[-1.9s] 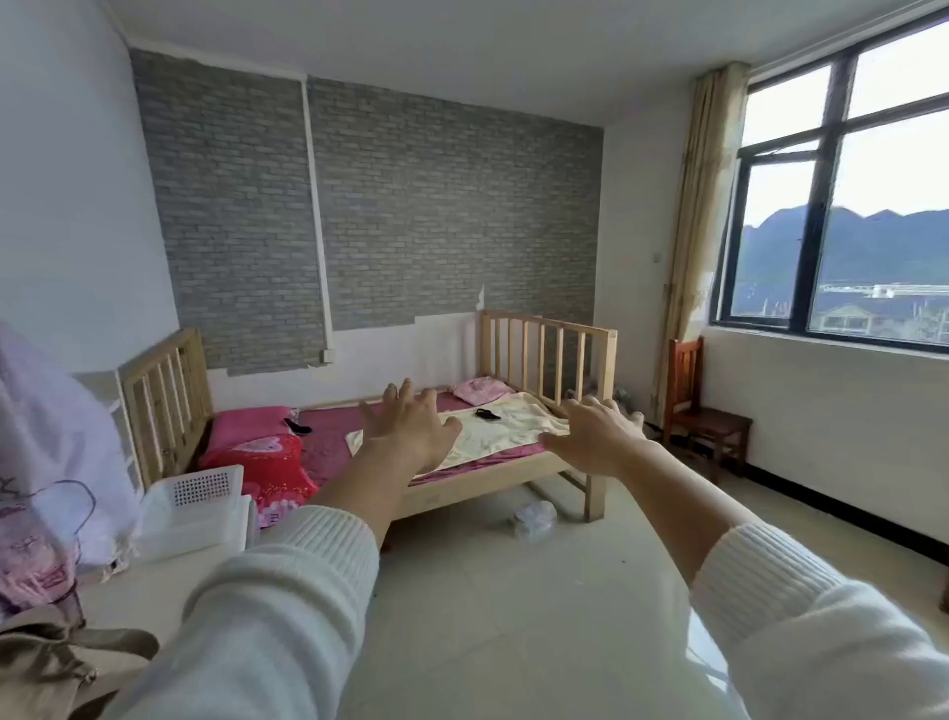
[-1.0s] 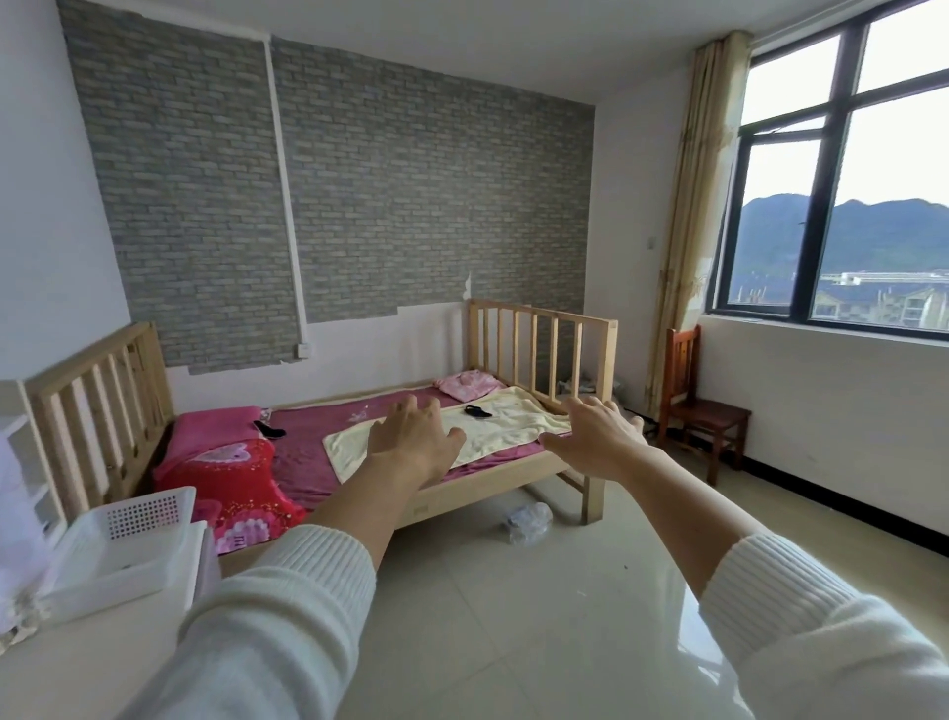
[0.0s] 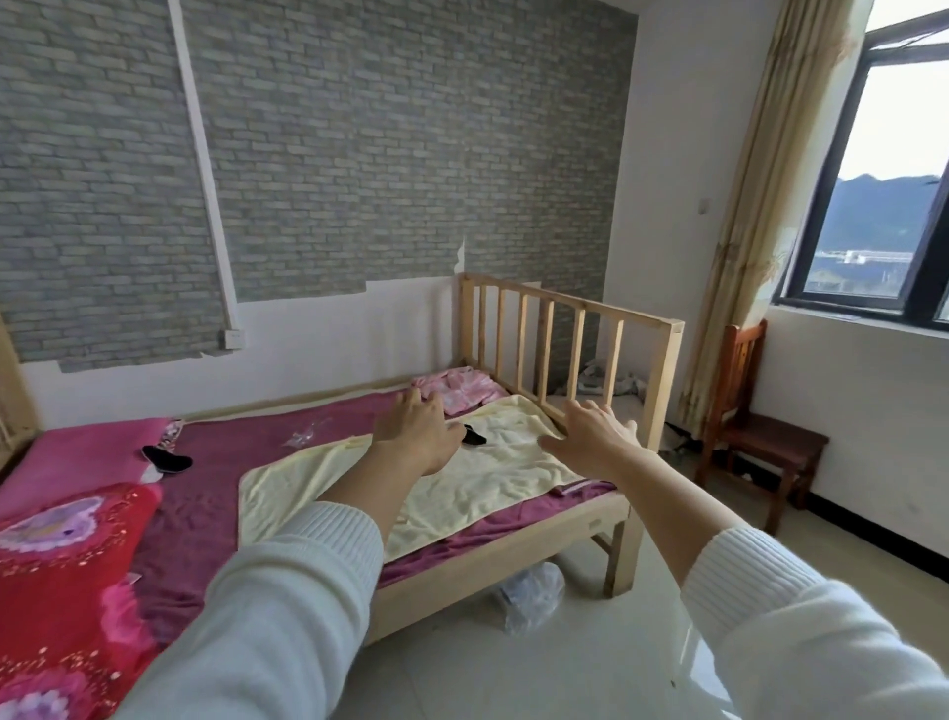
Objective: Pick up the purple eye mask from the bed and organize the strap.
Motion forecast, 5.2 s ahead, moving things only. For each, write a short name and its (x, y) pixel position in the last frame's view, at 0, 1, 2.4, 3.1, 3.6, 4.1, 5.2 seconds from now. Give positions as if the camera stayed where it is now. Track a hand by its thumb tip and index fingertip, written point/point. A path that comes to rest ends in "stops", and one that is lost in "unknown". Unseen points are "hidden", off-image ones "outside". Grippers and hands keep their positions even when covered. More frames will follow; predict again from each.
purple eye mask: (473, 436) (473, 436) (467, 417) (478, 372) (480, 353) (487, 359) (401, 395)
left hand: (458, 420)/(438, 399) (476, 387)/(465, 383) (466, 426)/(465, 427) (475, 375)/(469, 376) (466, 368)/(469, 358) (478, 364)/(483, 361) (378, 399)/(355, 404)
right hand: (535, 437)/(561, 407) (514, 387)/(523, 379) (480, 416)/(479, 420) (482, 373)/(490, 373) (506, 344)/(510, 351) (504, 373)/(494, 370) (393, 400)/(399, 408)

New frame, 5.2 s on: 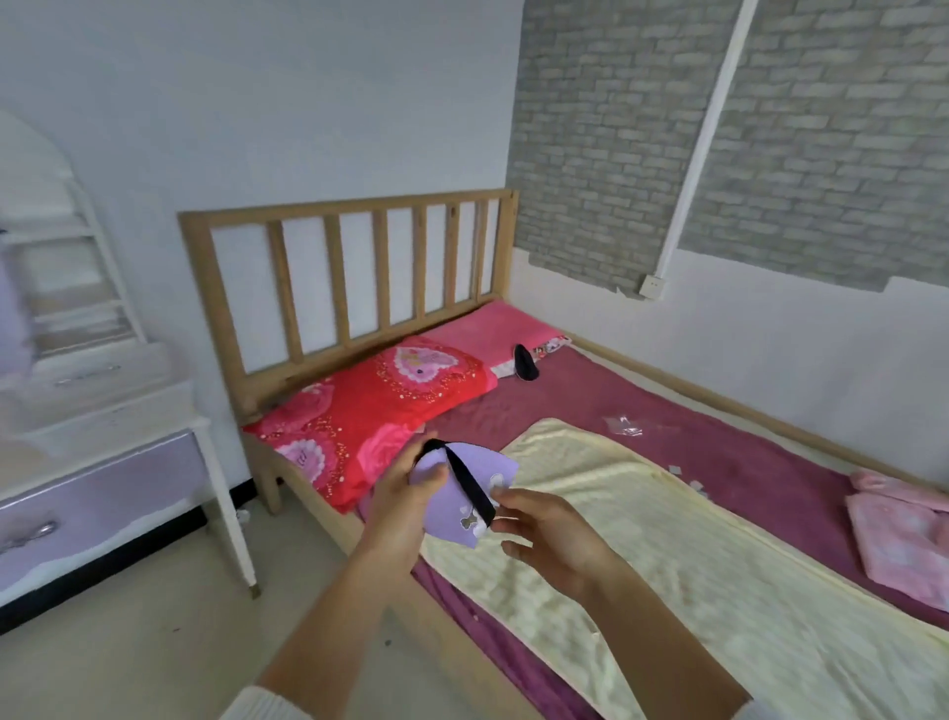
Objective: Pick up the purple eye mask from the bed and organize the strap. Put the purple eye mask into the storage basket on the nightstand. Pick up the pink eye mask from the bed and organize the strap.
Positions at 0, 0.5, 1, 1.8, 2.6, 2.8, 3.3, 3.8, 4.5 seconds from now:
purple eye mask: (463, 491) (216, 451) (140, 372) (139, 396) (149, 399) stops
left hand: (457, 464)/(451, 442) (181, 457)/(183, 443) (75, 388)/(74, 384) (45, 427)/(34, 410) (260, 352)/(264, 341) (338, 359)/(345, 349) (443, 357)/(445, 351) (468, 366)/(470, 357) (463, 396)/(469, 382)
right hand: (488, 484)/(496, 506) (239, 437)/(243, 444) (156, 358)/(170, 364) (159, 380)/(156, 383) (295, 346)/(305, 347) (372, 360)/(377, 368) (477, 363)/(477, 364) (501, 369)/(507, 373) (524, 375)/(529, 373)

